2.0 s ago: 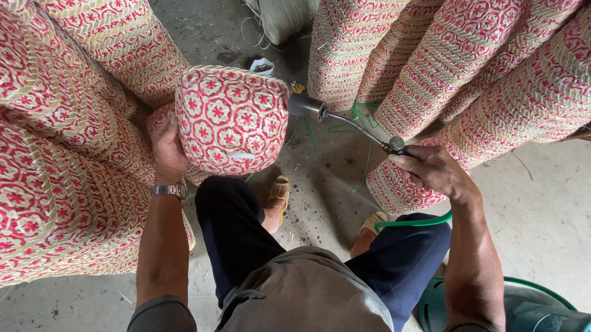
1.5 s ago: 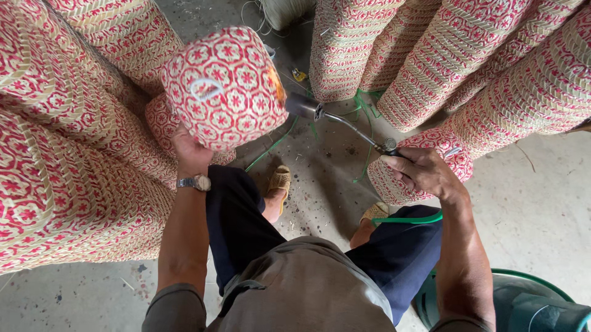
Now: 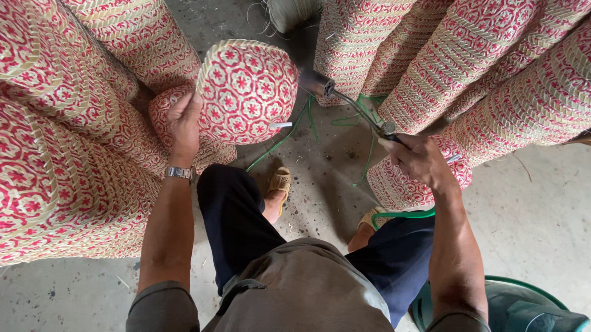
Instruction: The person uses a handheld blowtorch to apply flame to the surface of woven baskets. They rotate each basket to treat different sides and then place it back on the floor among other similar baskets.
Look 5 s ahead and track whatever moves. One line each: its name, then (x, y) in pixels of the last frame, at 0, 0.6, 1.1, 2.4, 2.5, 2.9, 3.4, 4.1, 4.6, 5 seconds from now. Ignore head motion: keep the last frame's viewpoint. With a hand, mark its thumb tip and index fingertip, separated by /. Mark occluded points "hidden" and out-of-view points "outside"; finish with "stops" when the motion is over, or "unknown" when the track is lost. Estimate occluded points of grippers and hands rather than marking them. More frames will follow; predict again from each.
gas blowtorch with green hose: (351, 102) (338, 125) (320, 146) (345, 129) (346, 115) (330, 110) (341, 139) (324, 103) (333, 85) (340, 68)
red and cream woven basket: (247, 91) (253, 89) (239, 82) (229, 73) (231, 77) (250, 92) (236, 81) (246, 93) (249, 83) (282, 96)
left hand: (197, 96)/(205, 89) (227, 105)/(229, 94) (218, 97)/(223, 91) (180, 94)/(191, 82) (183, 91)/(193, 85) (211, 94)/(219, 93) (190, 99)/(203, 90) (246, 117)/(243, 105) (259, 140)/(267, 125) (300, 150)/(306, 131)
right hand: (385, 144)/(390, 158) (364, 155)/(367, 148) (355, 172)/(358, 170) (375, 166)/(377, 177) (379, 160)/(382, 175) (372, 144)/(378, 156) (375, 165)/(377, 176) (357, 145)/(360, 146) (360, 125)/(365, 128) (323, 120)/(345, 120)

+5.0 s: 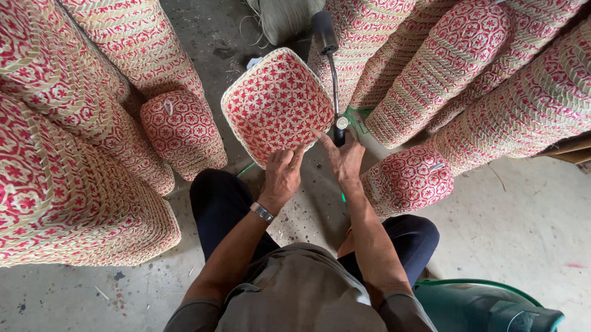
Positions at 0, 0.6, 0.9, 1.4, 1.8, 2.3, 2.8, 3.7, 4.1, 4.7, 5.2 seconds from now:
gas blowtorch with green hose: (334, 81) (339, 98) (333, 98) (296, 155) (294, 136) (296, 153) (313, 136) (333, 148) (343, 133) (328, 140) (356, 147)
red and cream woven basket: (277, 106) (309, 173) (301, 155) (272, 115) (242, 101) (223, 90) (236, 96) (256, 99) (260, 103) (276, 125) (259, 108)
left hand: (294, 159)/(300, 141) (272, 163)/(257, 143) (264, 168)/(268, 164) (248, 152)/(244, 144) (235, 147)/(231, 139) (227, 137)/(219, 128) (235, 142)/(225, 132) (237, 137)/(232, 128) (225, 121)/(229, 119) (245, 129)/(238, 110) (225, 93)/(221, 94)
right hand: (317, 130)/(338, 131) (349, 145)/(358, 148) (347, 151)/(355, 154) (317, 179)/(324, 177) (316, 168)/(321, 164) (325, 178)/(327, 170) (340, 167)/(341, 161) (359, 179)/(361, 185) (364, 175)/(363, 175) (341, 163)/(345, 164) (375, 176)/(375, 197)

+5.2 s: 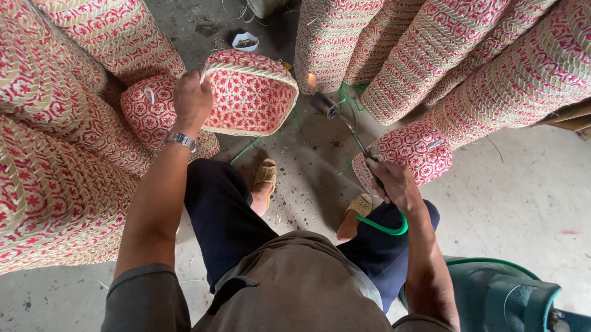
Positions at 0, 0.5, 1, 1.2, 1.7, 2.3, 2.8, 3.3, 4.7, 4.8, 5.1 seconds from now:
gas blowtorch with green hose: (351, 131) (337, 123) (317, 127) (322, 122) (339, 108) (331, 126) (327, 122) (295, 126) (354, 114) (352, 109) (347, 105)
red and cream woven basket: (248, 93) (244, 81) (238, 92) (244, 86) (235, 96) (220, 77) (213, 75) (228, 83) (134, 85) (129, 88) (135, 92)
left hand: (210, 79)/(205, 80) (216, 50)/(214, 35) (232, 81)/(220, 58) (222, 90)/(222, 77) (171, 93)/(179, 90) (177, 108)/(190, 94) (169, 95)/(176, 88) (188, 86)/(191, 83) (120, 113)/(125, 105) (117, 118)/(122, 112) (119, 126)/(123, 121)
right hand: (372, 162)/(373, 183) (362, 162)/(363, 181) (349, 160)/(354, 175) (350, 152)/(355, 169) (375, 142)/(378, 162) (358, 161)/(363, 177) (367, 159)/(369, 173) (343, 158)/(344, 164) (376, 152)/(375, 172) (374, 149)/(372, 169) (368, 146)/(366, 164)

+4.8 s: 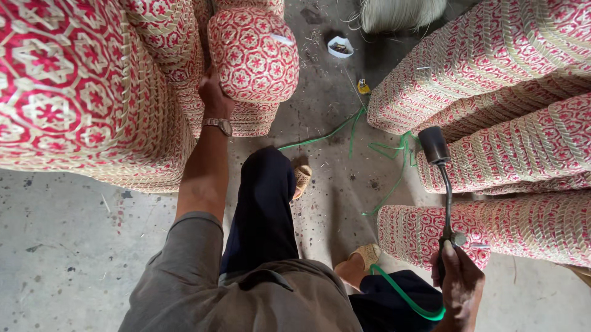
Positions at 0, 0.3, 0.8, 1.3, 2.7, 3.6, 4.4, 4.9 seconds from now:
gas blowtorch with green hose: (448, 192) (441, 183) (423, 179) (413, 174) (414, 184) (465, 172) (531, 222) (524, 224)
short stack of nested woven baskets: (430, 236) (430, 236) (430, 236) (430, 236) (430, 236) (430, 236) (429, 224) (402, 181)
left hand: (213, 66)/(220, 61) (206, 69)/(211, 66) (226, 67)/(208, 63) (267, 49)/(260, 27) (260, 58)/(253, 39) (385, 222)/(386, 212) (468, 226)/(465, 221) (418, 137)/(414, 138)
right hand: (450, 244)/(434, 259) (442, 235)/(428, 248) (429, 230)/(417, 244) (421, 223)/(410, 236) (420, 231)/(410, 243) (447, 221)/(453, 214) (497, 275)/(501, 262) (480, 258)/(478, 265)

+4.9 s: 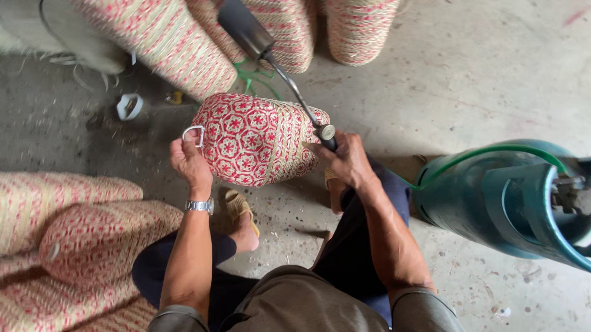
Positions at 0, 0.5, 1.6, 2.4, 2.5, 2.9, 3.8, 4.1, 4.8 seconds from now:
gas blowtorch with green hose: (288, 83) (258, 111) (259, 121) (282, 126) (279, 121) (242, 102) (201, 122) (222, 182) (226, 177)
short stack of nested woven baskets: (259, 139) (230, 164) (213, 148) (211, 148) (209, 148) (230, 158) stops
red and cream woven basket: hidden hidden hidden (271, 177) (269, 175) (250, 159) (147, 161) (102, 150) (102, 148)
left hand: (189, 136)/(194, 135) (217, 177)/(204, 168) (249, 176)/(217, 174) (243, 173)/(217, 174) (242, 172)/(213, 173) (246, 187)/(215, 175) (151, 209)/(155, 193) (124, 198)/(128, 186) (117, 197)/(118, 188)
right hand: (308, 147)/(322, 146) (284, 159)/(296, 153) (253, 158)/(256, 157) (273, 162)/(277, 154) (271, 162)/(277, 151) (249, 154)/(255, 148) (243, 178)/(253, 167) (268, 206)/(270, 191) (273, 202)/(276, 190)

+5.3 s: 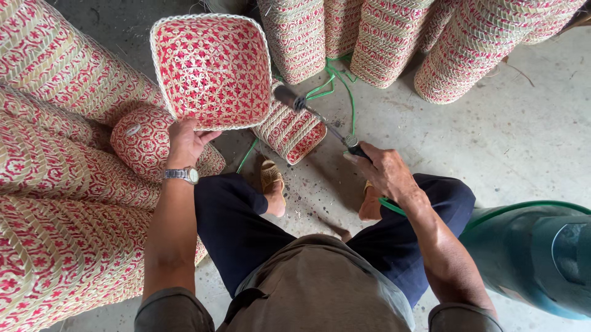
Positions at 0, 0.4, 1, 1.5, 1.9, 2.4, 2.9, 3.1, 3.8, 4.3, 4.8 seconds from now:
gas blowtorch with green hose: (325, 123) (333, 114) (331, 104) (328, 99) (302, 101) (307, 106) (308, 111) (295, 116) (351, 73) (365, 55) (326, 81)
red and cream woven basket: (211, 72) (228, 75) (243, 91) (254, 99) (266, 104) (247, 102) (240, 100) (259, 103) (280, 110) (297, 128) (319, 174)
left hand: (195, 117)/(200, 109) (195, 112)/(199, 107) (204, 119)/(199, 116) (219, 119)/(219, 120) (227, 123)/(224, 120) (217, 121)/(204, 111) (215, 125)/(196, 110) (228, 130)/(217, 119) (277, 158)/(285, 151) (277, 182)/(275, 174) (273, 187)/(269, 175)
right hand: (354, 159)/(357, 151) (357, 150)/(362, 143) (358, 143)/(361, 138) (349, 137)/(353, 134) (330, 144)/(336, 135) (338, 147)/(338, 133) (343, 151)/(349, 145) (330, 159)/(334, 146) (331, 127)/(339, 133) (348, 119)/(361, 126) (347, 135)/(357, 130)

